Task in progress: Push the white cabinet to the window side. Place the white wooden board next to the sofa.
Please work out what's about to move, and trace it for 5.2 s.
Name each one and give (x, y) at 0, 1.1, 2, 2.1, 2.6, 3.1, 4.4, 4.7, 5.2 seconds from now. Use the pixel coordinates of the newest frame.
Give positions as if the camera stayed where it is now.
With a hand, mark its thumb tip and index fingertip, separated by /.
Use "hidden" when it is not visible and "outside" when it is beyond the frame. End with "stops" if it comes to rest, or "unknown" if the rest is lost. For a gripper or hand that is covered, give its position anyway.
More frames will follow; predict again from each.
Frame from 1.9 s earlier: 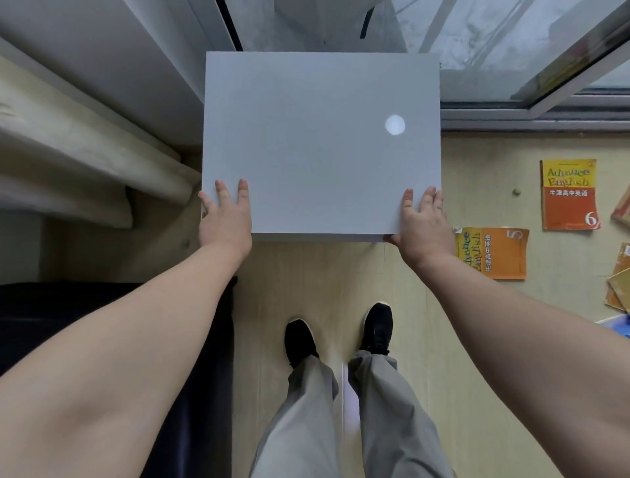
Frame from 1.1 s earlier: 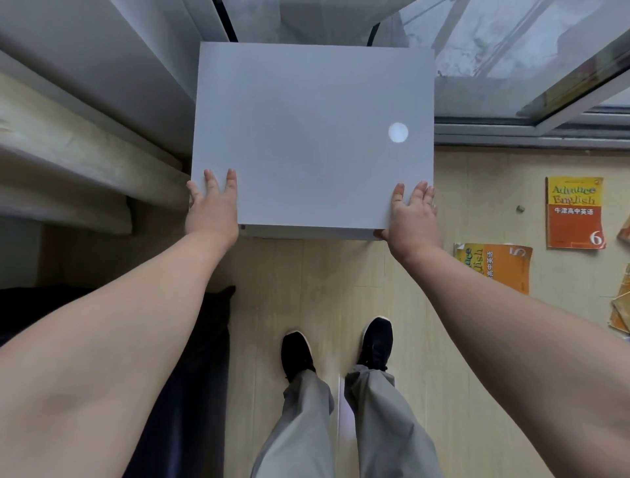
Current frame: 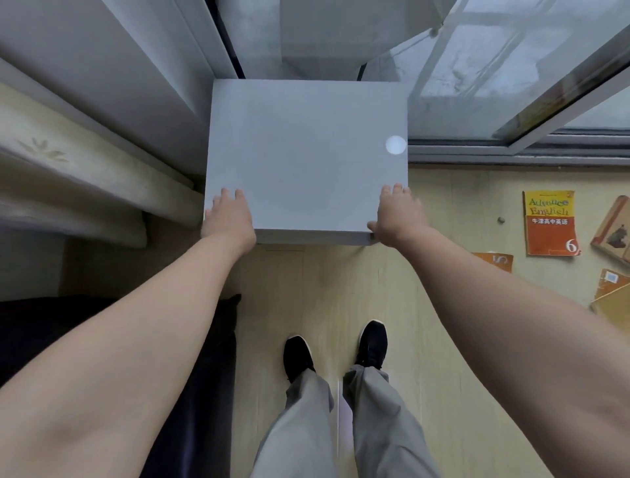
white cabinet: (307, 160) (338, 189) stops

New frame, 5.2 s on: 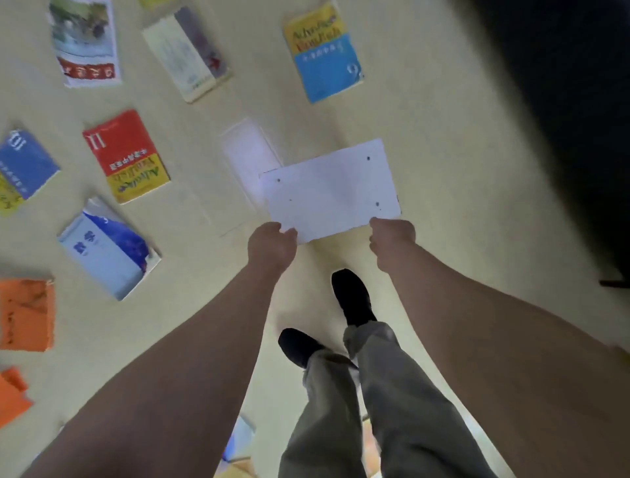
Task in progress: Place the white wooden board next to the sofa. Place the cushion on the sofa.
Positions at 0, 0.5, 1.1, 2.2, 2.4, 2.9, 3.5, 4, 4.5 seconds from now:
small white wooden board stool: (331, 191) (357, 195) (515, 189) (526, 209) (526, 209) (526, 209) (526, 209) hidden hidden
left hand: (291, 231)/(282, 237) (300, 193)/(291, 194) (447, 206)/(455, 200) unknown
right hand: (372, 224)/(375, 229) (388, 215)/(385, 211) (541, 210)/(557, 210) unknown

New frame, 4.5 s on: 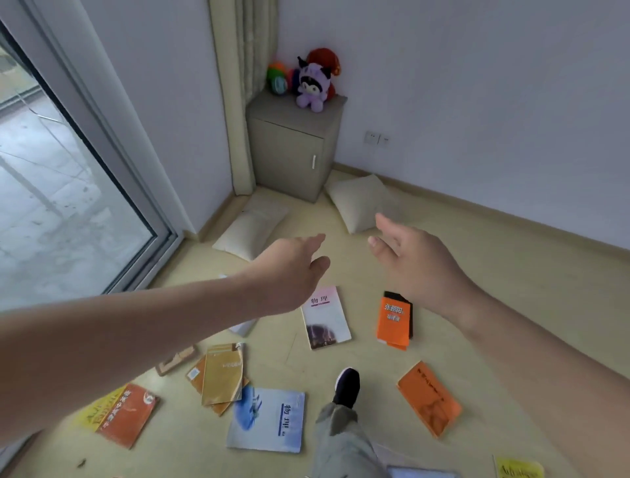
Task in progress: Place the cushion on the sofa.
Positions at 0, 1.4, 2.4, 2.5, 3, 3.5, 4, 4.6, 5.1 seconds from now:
square beige cushion: (360, 202) (360, 202) (360, 202) (359, 205) (369, 205) (378, 169) (398, 115) (463, 103) (484, 128)
left hand: (327, 252)/(324, 230) (421, 89)/(421, 91) (358, 188)/(351, 190) (353, 193)/(348, 199) (359, 190)/(360, 196) (381, 151)/(379, 158) (438, 81)/(434, 100) (572, 30)/(541, 63) (589, 70)/(593, 75)
right hand: (371, 238)/(379, 210) (448, 68)/(444, 73) (384, 176)/(391, 185) (382, 177)/(388, 192) (383, 175)/(388, 186) (391, 126)/(395, 138) (411, 47)/(402, 67) (462, 31)/(443, 58) (483, 75)/(483, 108)

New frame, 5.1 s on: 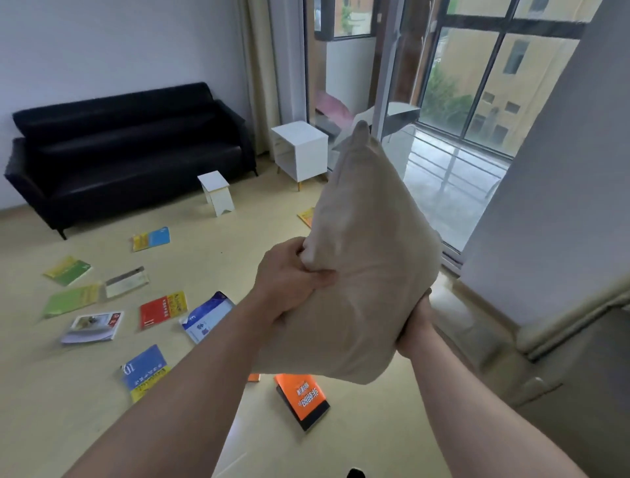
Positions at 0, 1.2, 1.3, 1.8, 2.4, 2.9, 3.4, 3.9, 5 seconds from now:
square beige cushion: (362, 264) (225, 216) (219, 200) (219, 166) (227, 130) (224, 126) (214, 108) (210, 101) (187, 100)
left hand: (335, 275)/(323, 259) (205, 213)/(209, 213) (195, 200)/(198, 202) (191, 161)/(202, 179) (198, 120)/(200, 128) (198, 113)/(200, 118) (193, 90)/(194, 95) (194, 89)/(193, 93) (168, 93)/(171, 96)
right hand: (430, 275)/(391, 282) (246, 193)/(246, 200) (237, 178)/(238, 189) (226, 131)/(225, 136) (229, 94)/(229, 99) (230, 95)/(229, 100) (217, 81)/(226, 96) (204, 75)/(208, 83) (191, 90)/(189, 88)

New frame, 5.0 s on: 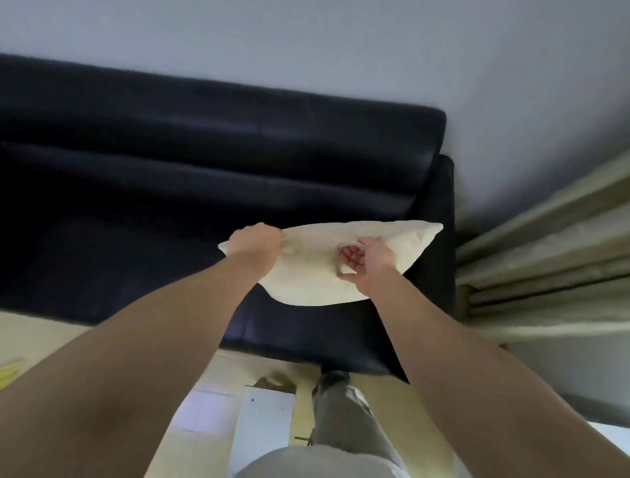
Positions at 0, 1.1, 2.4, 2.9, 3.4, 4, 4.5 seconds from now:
square beige cushion: (325, 261) (354, 214) (365, 213) (365, 213) (365, 213) hidden hidden
left hand: (260, 244)/(271, 244) (318, 174)/(303, 153) (314, 199)/(314, 221) (178, 318)/(199, 326) outside unknown
right hand: (358, 244)/(351, 248) (403, 192)/(403, 191) unknown

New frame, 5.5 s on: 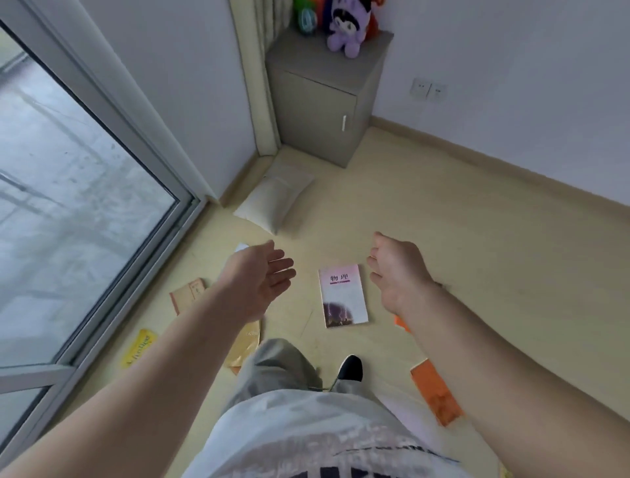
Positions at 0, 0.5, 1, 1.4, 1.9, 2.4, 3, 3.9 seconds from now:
rectangular beige cushion with seam: (275, 196) (275, 196) (275, 196) (275, 196) (275, 196) (269, 196) (270, 194) (242, 147)
left hand: (273, 245)/(287, 258) (238, 143)/(252, 158) (237, 92)/(248, 103) (252, 100)/(259, 99) (275, 180)/(275, 190) (260, 214)/(261, 229) (252, 215)/(254, 224) (206, 148)/(220, 181)
right hand: (371, 234)/(374, 250) (312, 120)/(310, 137) (290, 49)/(296, 66) (283, 67)/(289, 78) (288, 151)/(296, 153) (287, 173)/(297, 172) (278, 164)/(288, 164) (230, 93)/(237, 97)

